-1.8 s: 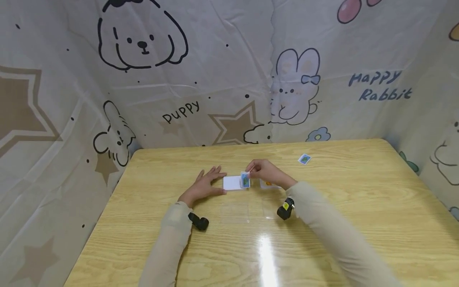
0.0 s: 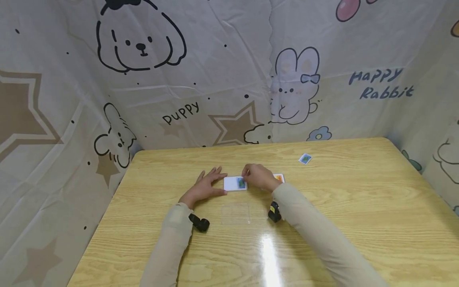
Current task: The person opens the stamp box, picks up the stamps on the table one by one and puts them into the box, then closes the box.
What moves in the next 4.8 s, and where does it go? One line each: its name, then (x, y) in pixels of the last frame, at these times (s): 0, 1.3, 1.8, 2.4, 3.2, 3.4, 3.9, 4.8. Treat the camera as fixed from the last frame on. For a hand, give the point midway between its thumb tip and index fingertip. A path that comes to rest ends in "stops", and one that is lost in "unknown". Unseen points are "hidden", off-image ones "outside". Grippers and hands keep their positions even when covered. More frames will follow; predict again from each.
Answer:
blue-green stamp: (306, 159) hidden (305, 158) (305, 159) (304, 160) (300, 160) (280, 159) (235, 177)
right hand: (242, 177) (293, 152) (303, 154) (303, 157) (301, 159) (297, 158) (278, 158) (234, 176)

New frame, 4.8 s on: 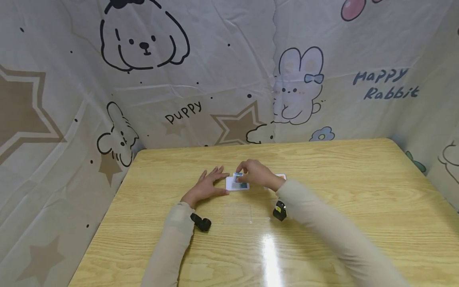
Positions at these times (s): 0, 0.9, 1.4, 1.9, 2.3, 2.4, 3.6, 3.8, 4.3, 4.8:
clear plastic box lid: (237, 214) (237, 214) (237, 214) (237, 214) (237, 214) (237, 214) (237, 212) (237, 212) (238, 201) (238, 183)
right hand: (236, 176) (232, 180) (231, 182) (229, 182) (229, 183) (230, 183) (238, 212) (239, 213) (239, 197) (240, 182)

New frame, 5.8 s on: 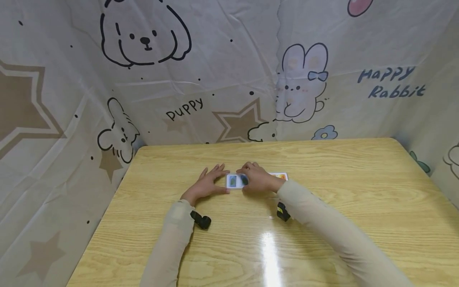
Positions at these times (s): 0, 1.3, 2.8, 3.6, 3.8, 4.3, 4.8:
clear plastic box lid: (275, 207) (275, 207) (282, 208) (283, 209) (281, 203) (277, 182) (277, 181)
left hand: (229, 179) (229, 178) (261, 172) (267, 178) stops
right hand: (239, 178) (244, 172) (280, 201) (281, 207) (281, 201) (278, 180) (276, 178)

